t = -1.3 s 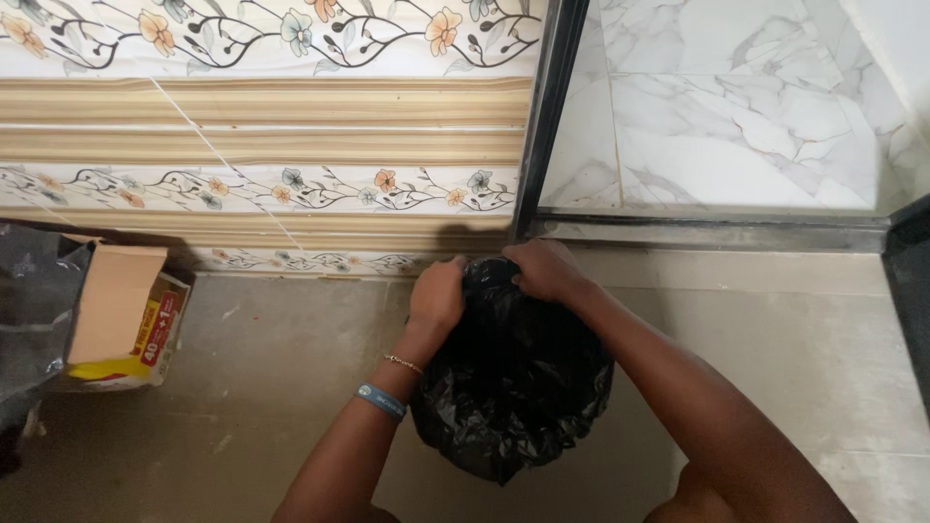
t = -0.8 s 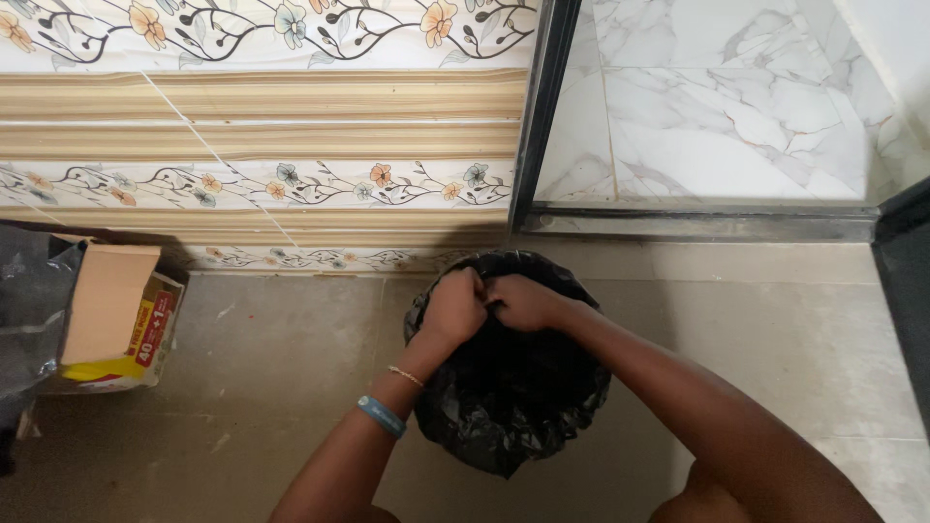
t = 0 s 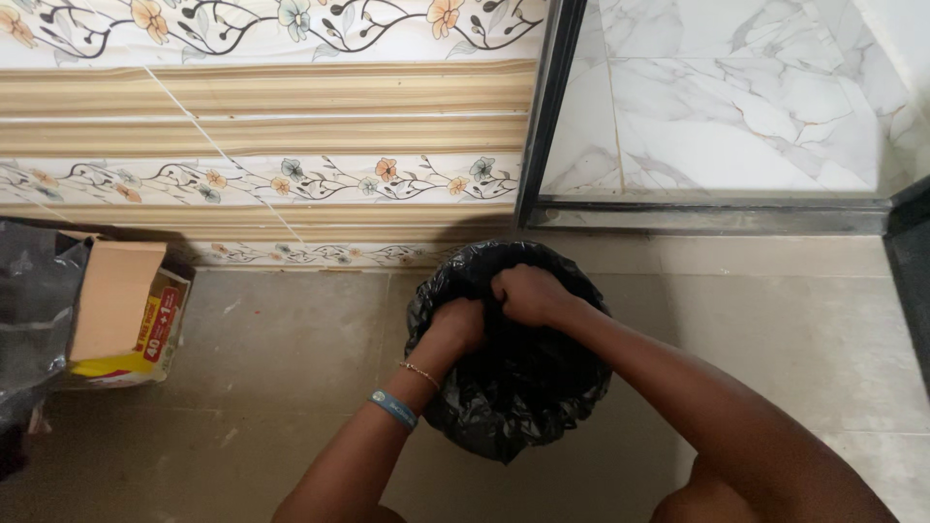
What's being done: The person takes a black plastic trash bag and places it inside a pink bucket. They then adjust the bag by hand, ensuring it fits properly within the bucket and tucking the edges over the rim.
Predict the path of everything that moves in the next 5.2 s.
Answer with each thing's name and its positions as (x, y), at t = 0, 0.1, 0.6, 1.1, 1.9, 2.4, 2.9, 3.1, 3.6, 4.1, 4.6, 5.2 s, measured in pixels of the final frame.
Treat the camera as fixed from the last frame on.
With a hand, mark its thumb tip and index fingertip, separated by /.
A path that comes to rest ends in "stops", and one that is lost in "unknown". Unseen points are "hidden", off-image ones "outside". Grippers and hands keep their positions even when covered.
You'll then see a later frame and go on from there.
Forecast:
left hand: (480, 332)/(476, 325) (479, 336)/(477, 329) (477, 352)/(478, 347) (484, 270)/(485, 257) (438, 280)/(444, 271) (445, 281)/(445, 268) (455, 272)/(468, 247) (456, 274)/(469, 247) (458, 278)/(472, 248) (459, 276)/(471, 252) (464, 247)/(465, 255) (450, 262)/(481, 279)
right hand: (510, 306)/(504, 302) (504, 306)/(495, 302) (512, 329)/(506, 321) (491, 293)/(488, 291) (522, 258)/(534, 256) (536, 240)/(549, 254) (538, 240)/(549, 249) (544, 239)/(562, 252) (577, 262)/(599, 258) (509, 271)/(506, 248) (504, 282)/(498, 274) (491, 322)/(468, 302)

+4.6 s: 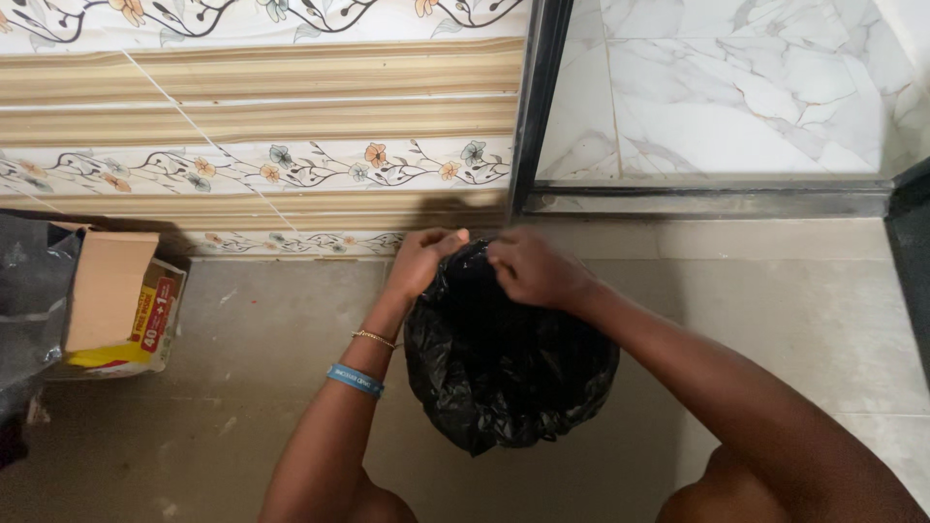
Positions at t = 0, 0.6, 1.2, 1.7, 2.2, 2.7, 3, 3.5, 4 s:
black plastic trash bag: (510, 347) (519, 350) (519, 348) (507, 309) (523, 331) (528, 345) stops
left hand: (463, 236)/(464, 244) (451, 252)/(482, 269) (437, 243)/(439, 264) (472, 260)/(449, 215) (461, 265)/(474, 237) stops
right hand: (504, 271)/(498, 263) (491, 312)/(468, 292) (491, 313)/(471, 292) (496, 330)/(495, 319) (498, 370)/(495, 366) (460, 362)/(453, 361) (466, 367)/(459, 367) (514, 344)/(508, 346) (521, 313)/(506, 315)

